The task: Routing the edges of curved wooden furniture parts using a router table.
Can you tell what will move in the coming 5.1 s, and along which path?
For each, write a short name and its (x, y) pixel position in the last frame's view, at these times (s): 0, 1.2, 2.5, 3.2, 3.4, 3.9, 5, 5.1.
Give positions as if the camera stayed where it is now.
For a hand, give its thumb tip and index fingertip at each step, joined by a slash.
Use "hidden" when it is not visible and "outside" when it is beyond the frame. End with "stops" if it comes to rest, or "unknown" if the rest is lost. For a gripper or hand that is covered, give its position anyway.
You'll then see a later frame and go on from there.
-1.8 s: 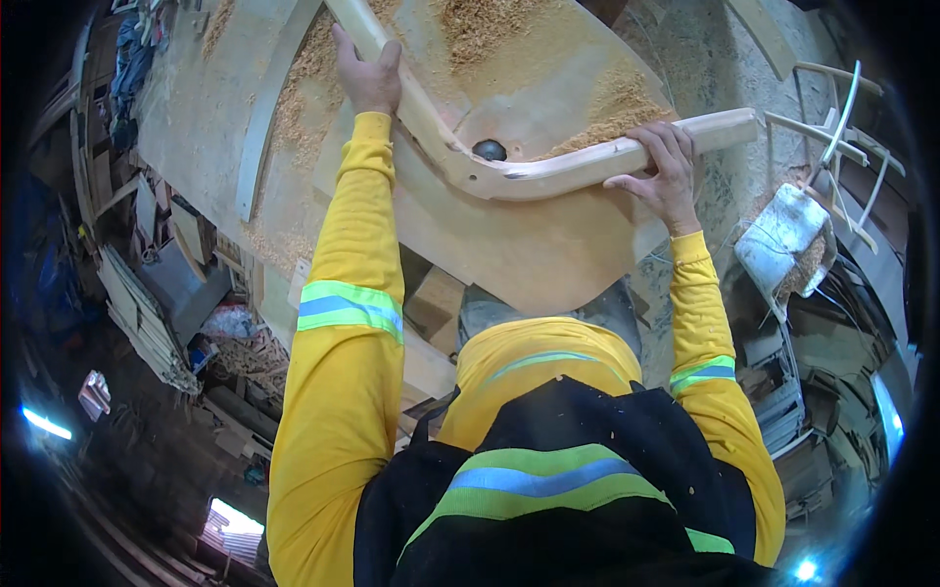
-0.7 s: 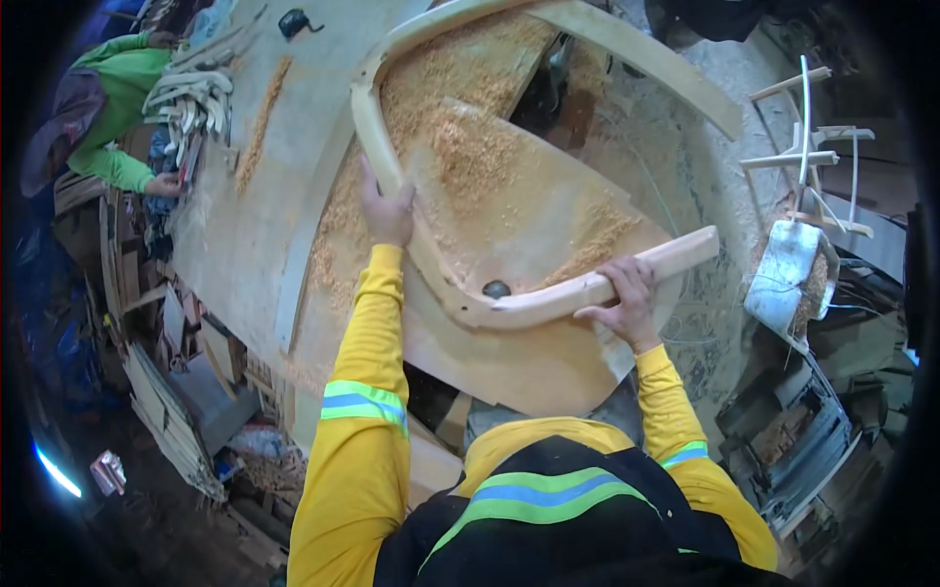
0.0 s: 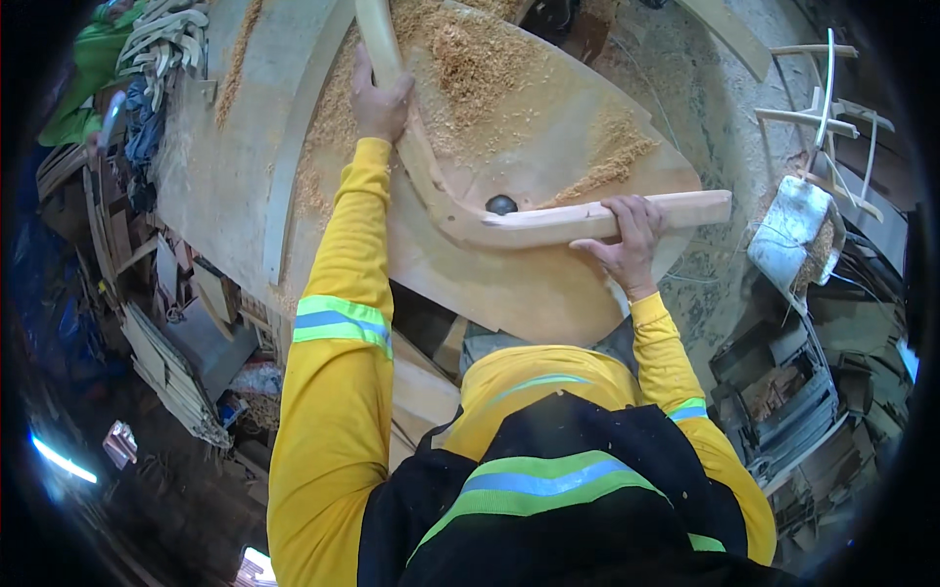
U-shaped wooden furniture frame: (458, 220) (497, 224) (504, 222) (481, 220) (468, 218) (442, 212) (398, 197) (403, 192)
left hand: (411, 73)/(364, 47) (431, 207)/(407, 196) (413, 191)/(387, 176) (392, 182)/(368, 166) (381, 178)/(359, 161) (361, 171)/(342, 153) (356, 153)/(315, 149) (360, 142)/(319, 145)
right hand: (574, 246)/(609, 207) (557, 247)/(594, 211) (636, 250)/(627, 232) (616, 264)/(607, 246) (611, 267)/(594, 247) (586, 269)/(569, 249) (540, 262)/(527, 243) (544, 259)/(527, 238)

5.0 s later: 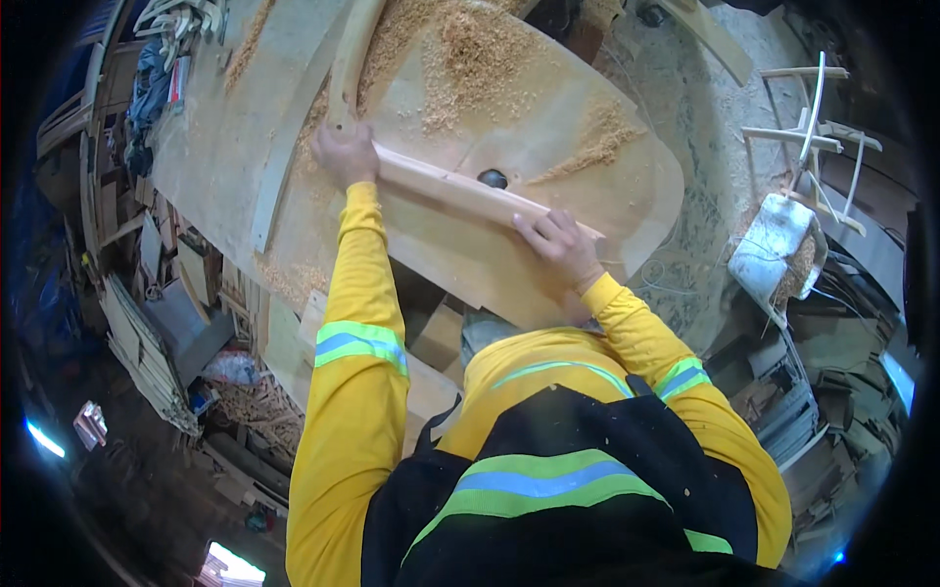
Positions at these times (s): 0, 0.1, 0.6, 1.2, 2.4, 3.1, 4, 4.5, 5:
U-shaped wooden furniture frame: (399, 169) (405, 165) (392, 155) (372, 138) (419, 153) (336, 123) (478, 196) (467, 186) (460, 179)
left hand: (363, 127)/(325, 119) (369, 116)/(329, 115) (355, 106)/(319, 105) (346, 88)/(314, 85) (420, 157)/(380, 158) (422, 154)/(373, 164) (414, 150)/(371, 142) (401, 135)/(362, 127) (390, 127)/(353, 118)
right hand: (530, 244)/(519, 223) (535, 241)/(520, 218) (512, 234)/(501, 212) (487, 226)/(478, 199) (526, 248)/(536, 251) (653, 89)/(654, 83) outside outside outside

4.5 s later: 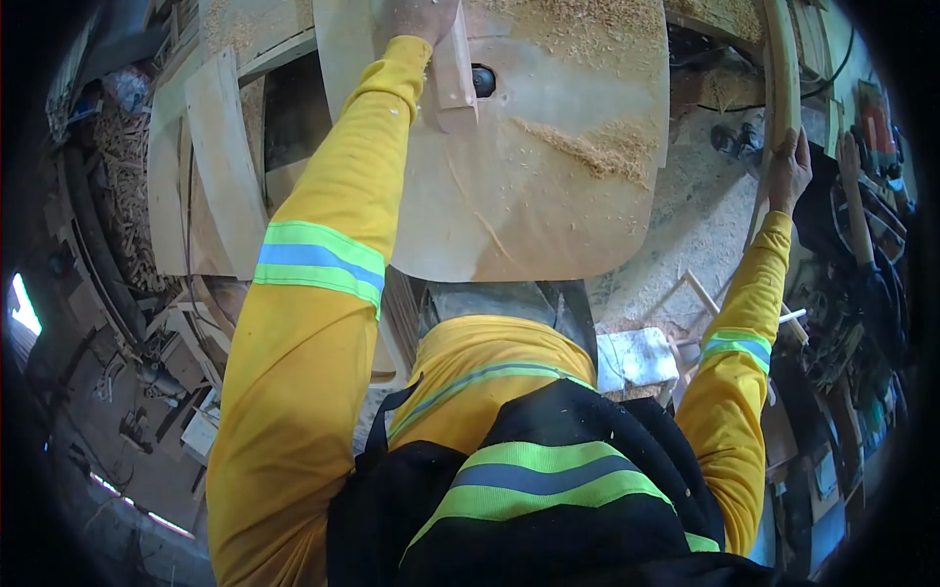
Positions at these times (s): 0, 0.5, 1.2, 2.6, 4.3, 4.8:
U-shaped wooden furniture frame: (452, 66) (453, 54) (452, 46) outside outside (361, 392)
left hand: outside outside outside outside (275, 482)/(234, 497) (192, 410)/(153, 401)
right hand: (791, 131)/(793, 125) (791, 121)/(796, 115) (791, 112)/(796, 108) (783, 83)/(789, 77) unknown

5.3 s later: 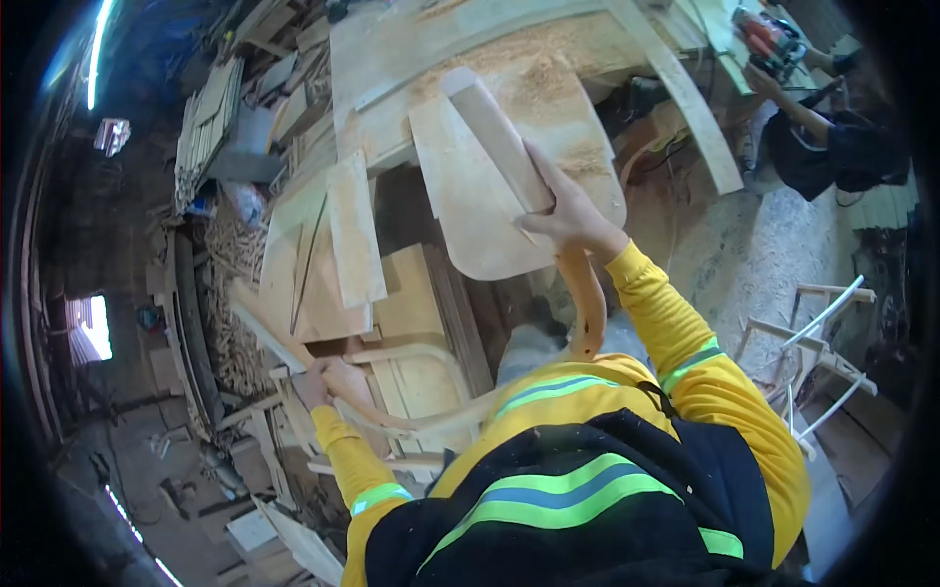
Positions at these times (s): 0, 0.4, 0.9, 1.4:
U-shaped wooden furniture frame: (458, 417) (475, 400) (455, 381) (457, 375)
left hand: (328, 364)/(318, 360) (348, 333)/(324, 343) (340, 309)/(319, 316) (343, 310)/(322, 320)
right hand: (524, 210)/(532, 137) (515, 259)/(516, 206) (507, 253)/(517, 206) (506, 245)/(518, 204)

